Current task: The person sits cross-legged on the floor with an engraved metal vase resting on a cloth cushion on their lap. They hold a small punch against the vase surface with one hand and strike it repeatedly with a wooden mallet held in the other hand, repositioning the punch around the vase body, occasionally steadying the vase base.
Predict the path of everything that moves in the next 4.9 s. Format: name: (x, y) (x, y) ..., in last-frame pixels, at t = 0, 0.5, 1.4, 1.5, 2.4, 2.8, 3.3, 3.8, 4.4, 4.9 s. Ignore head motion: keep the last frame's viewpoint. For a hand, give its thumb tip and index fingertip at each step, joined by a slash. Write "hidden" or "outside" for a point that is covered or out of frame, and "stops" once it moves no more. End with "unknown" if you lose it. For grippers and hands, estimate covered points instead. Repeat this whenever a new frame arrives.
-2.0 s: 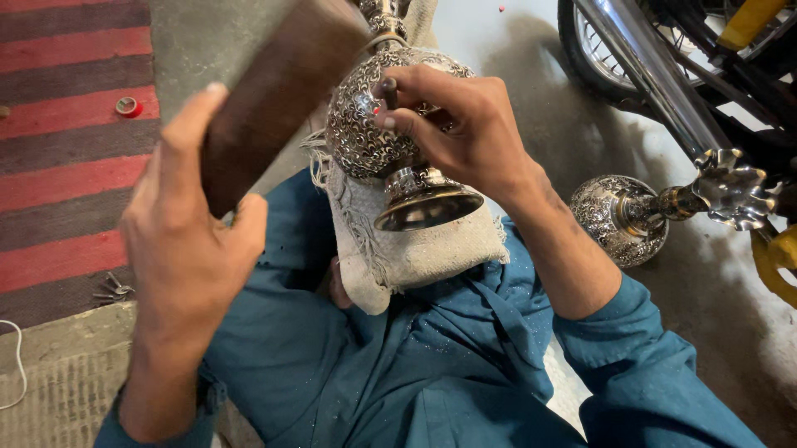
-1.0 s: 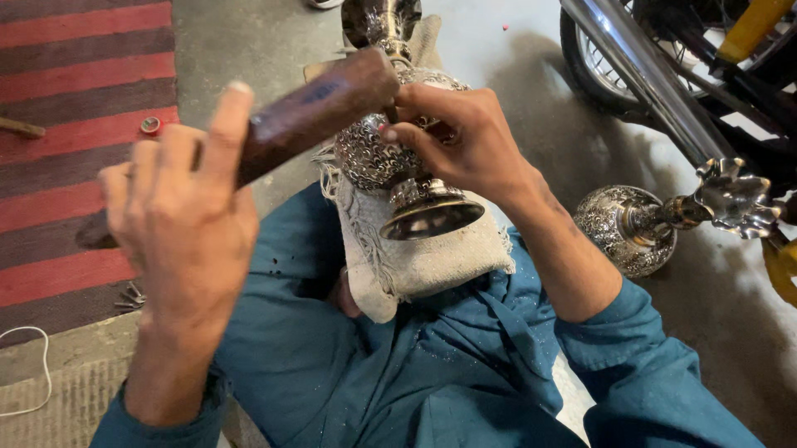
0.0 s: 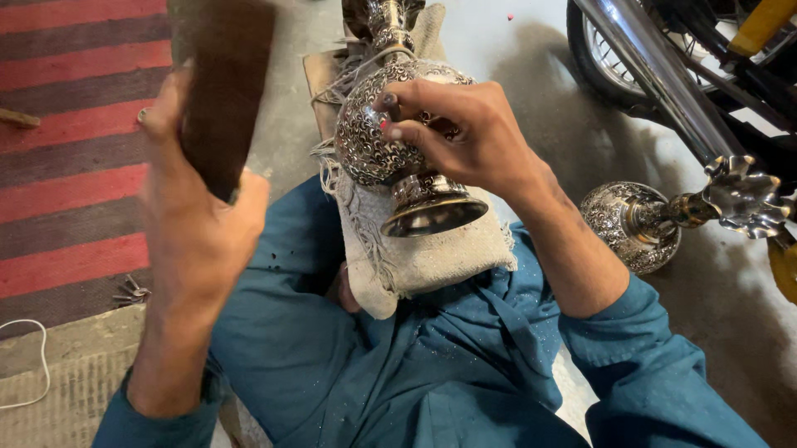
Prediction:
dark wooden mallet: (222, 112) (242, 113) (257, 93) (251, 125) (250, 128) (224, 84) (239, 87) (237, 203) (288, 272) (316, 222)
small metal punch: (392, 109) (390, 112) (396, 106) (399, 108) (394, 107) (399, 100) (393, 101) (474, 75) (423, 132) (418, 141)
left hand: (242, 170)/(242, 93) (250, 168)/(204, 94) (250, 151)/(237, 52) (240, 145)/(242, 57) (223, 159)/(236, 81) (247, 151)/(204, 82) (237, 138)/(217, 31) (263, 241)/(233, 214) (337, 299)/(297, 278) (311, 266)/(274, 214)
right hand: (392, 131)/(385, 94) (390, 134)/(381, 105) (395, 126)/(389, 93) (395, 127)/(387, 92) (394, 128)/(383, 96) (397, 118)/(391, 83) (388, 123)/(382, 91) (459, 89)/(454, 63) (421, 153)/(409, 133) (421, 156)/(404, 131)

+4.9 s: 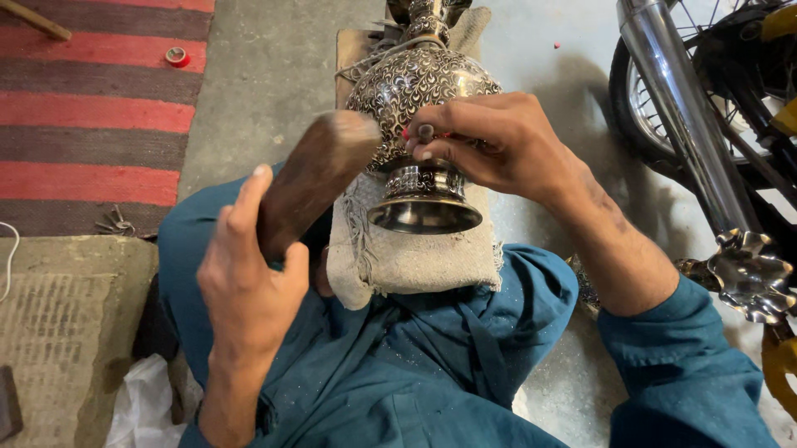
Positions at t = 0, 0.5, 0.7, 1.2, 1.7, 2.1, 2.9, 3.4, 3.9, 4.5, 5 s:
dark wooden mallet: (303, 193) (308, 178) (300, 176) (296, 162) (299, 154) (255, 166) (276, 170) (269, 225) (327, 208) (356, 216) (275, 230)
small metal punch: (426, 134) (424, 132) (424, 131) (422, 129) (419, 128) (423, 127) (422, 132) (464, 131) (508, 131) (530, 155) (427, 125)
left hand: (288, 238)/(258, 171) (271, 202)/(277, 144) (264, 199)/(268, 145) (258, 193)/(257, 126) (266, 189)/(256, 123) (277, 207)/(222, 143) (279, 208)/(241, 151) (346, 240)/(315, 216) (365, 240)/(334, 213) (366, 225)/(337, 198) (342, 230)/(325, 231)
right hand: (426, 152)/(414, 121) (426, 152)/(419, 129) (427, 148)/(416, 124) (425, 144)/(410, 118) (422, 146)/(409, 119) (424, 147)/(413, 117) (412, 154)/(398, 125) (378, 231)/(331, 213) (494, 138)/(527, 118) (527, 156)/(555, 144) (427, 146)/(421, 127)

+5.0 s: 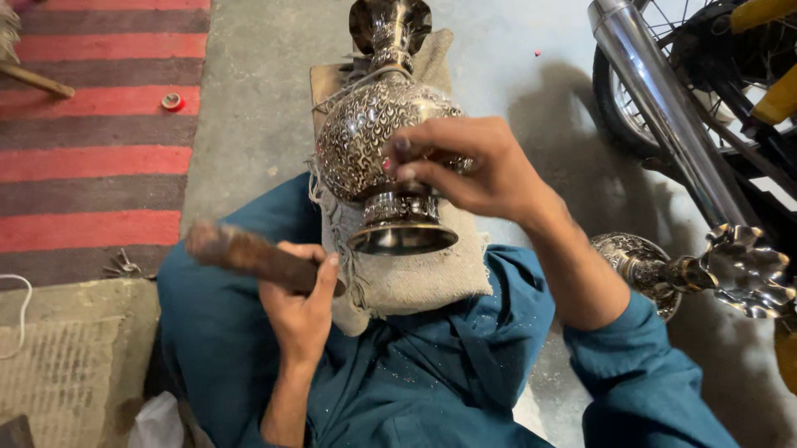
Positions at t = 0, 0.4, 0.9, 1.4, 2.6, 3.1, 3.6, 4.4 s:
dark wooden mallet: (268, 263) (271, 242) (275, 204) (282, 203) (220, 186) (278, 197) (272, 199) (258, 224)
small metal punch: (401, 152) (394, 153) (393, 153) (394, 155) (390, 156) (390, 157) (386, 156) (384, 146)
left hand: (334, 257)/(317, 259) (315, 276)/(272, 241) (271, 255)/(232, 193) (255, 230)/(242, 180) (265, 242)/(212, 179) (244, 233)/(229, 169) (239, 220)/(231, 170) (296, 266)/(238, 212)
right hand: (404, 172)/(394, 154) (393, 172)/(379, 144) (394, 168)/(382, 142) (398, 174)/(385, 146) (396, 174)/(384, 141) (392, 176)/(374, 142) (392, 174)/(374, 139) (389, 166)/(373, 134)

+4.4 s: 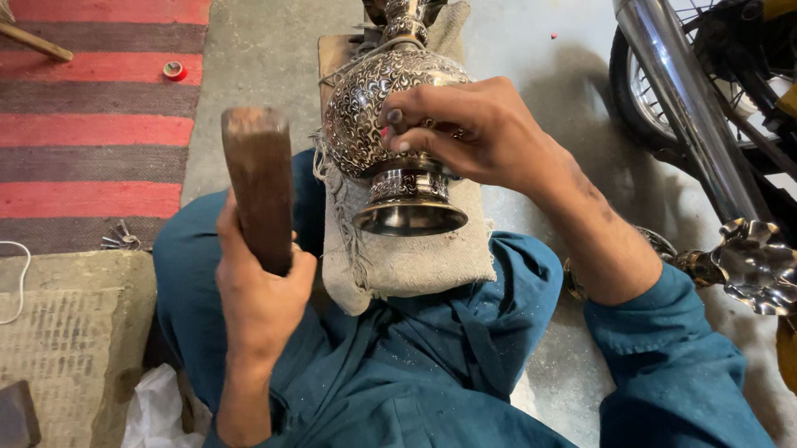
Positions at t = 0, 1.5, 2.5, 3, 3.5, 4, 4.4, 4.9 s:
dark wooden mallet: (261, 199) (253, 168) (282, 165) (225, 153) (261, 165) (231, 179) (258, 182) (277, 166)
small metal punch: (396, 122) (386, 124) (386, 126) (386, 124) (387, 125) (410, 111) (397, 123) (416, 124)
left hand: (299, 244)/(241, 185) (242, 192)/(221, 133) (250, 204)/(229, 131) (254, 197)/(212, 148) (229, 191)/(217, 130) (257, 226)/(216, 164) (274, 230)/(234, 172) (278, 229)/(236, 141)
right hand: (400, 144)/(386, 109) (394, 143)/(383, 111) (395, 149)/(371, 117) (395, 147)/(378, 111) (392, 146)/(368, 103) (408, 136)/(395, 103) (402, 142)/(385, 108) (408, 144)/(404, 116)

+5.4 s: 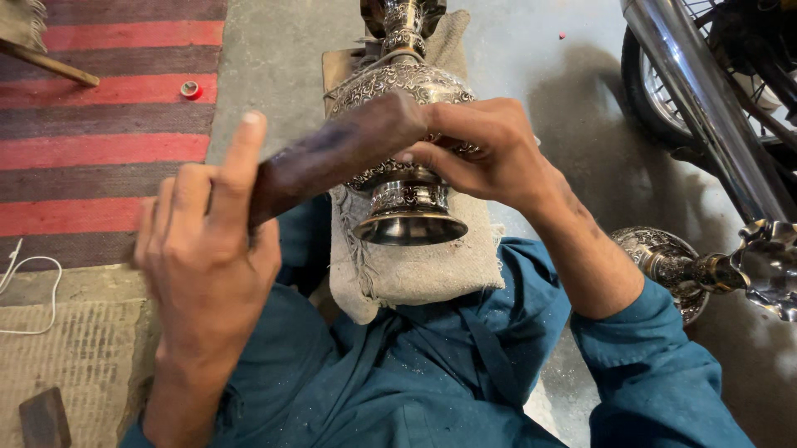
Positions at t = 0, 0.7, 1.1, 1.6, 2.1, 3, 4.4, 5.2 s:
dark wooden mallet: (289, 178) (278, 155) (250, 161) (254, 162) (236, 173) (226, 115) (250, 148) (259, 122)
small metal punch: (411, 135) (407, 136) (402, 139) (394, 139) (416, 111) (413, 123) (420, 108) (409, 122)
left hand: (262, 205)/(250, 125) (244, 181)/(249, 127) (253, 189)/(226, 136) (247, 188)/(208, 121) (245, 215)/(211, 145) (243, 188)/(188, 68) (252, 214)/(213, 126) (232, 157)/(250, 45)
right hand: (407, 156)/(402, 132) (410, 153)/(397, 119) (405, 155)/(391, 126) (401, 157)/(385, 130) (407, 137)/(395, 106) (409, 138)/(403, 113) (413, 131)/(404, 96) (402, 143)/(401, 118)

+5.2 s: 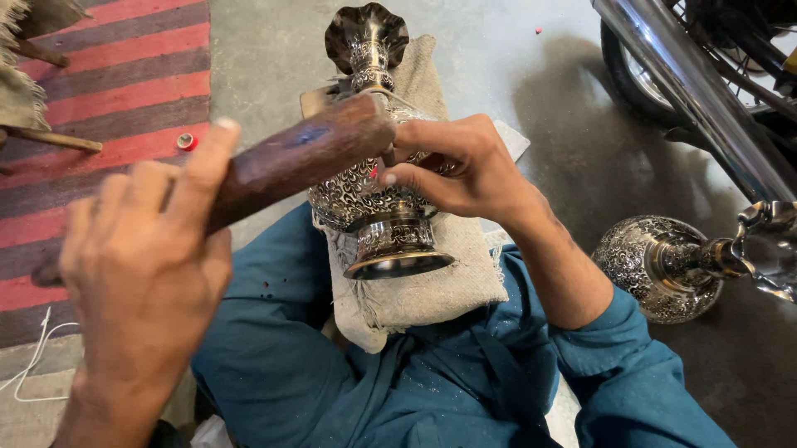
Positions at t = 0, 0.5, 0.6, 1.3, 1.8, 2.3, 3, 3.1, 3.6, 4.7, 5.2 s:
dark wooden mallet: (243, 189) (225, 184) (216, 160) (228, 145) (242, 176) (245, 174) (249, 173) (254, 180) (244, 176) (244, 181) (225, 243)
small metal punch: (389, 158) (389, 152) (396, 138) (390, 148) (388, 146) (387, 145) (383, 149) (383, 150) (377, 150) (372, 155) (488, 103)
left hand: (223, 222)/(221, 126) (205, 221)/(202, 132) (215, 233)/(176, 142) (229, 217)/(188, 120) (224, 215)/(222, 114) (226, 208)/(227, 121) (238, 216)/(218, 123) (242, 217)/(214, 123) (229, 214)/(202, 129) (228, 212)/(204, 142) (261, 290)/(235, 260)
right hand: (385, 179)/(380, 156) (385, 174)/(374, 147) (391, 162)/(379, 130) (387, 168)/(380, 137) (384, 169)/(374, 138) (382, 168)/(368, 142) (383, 169)/(367, 134) (386, 174)/(369, 147) (381, 173)/(358, 145) (380, 176)/(350, 146) (481, 108)/(477, 87)

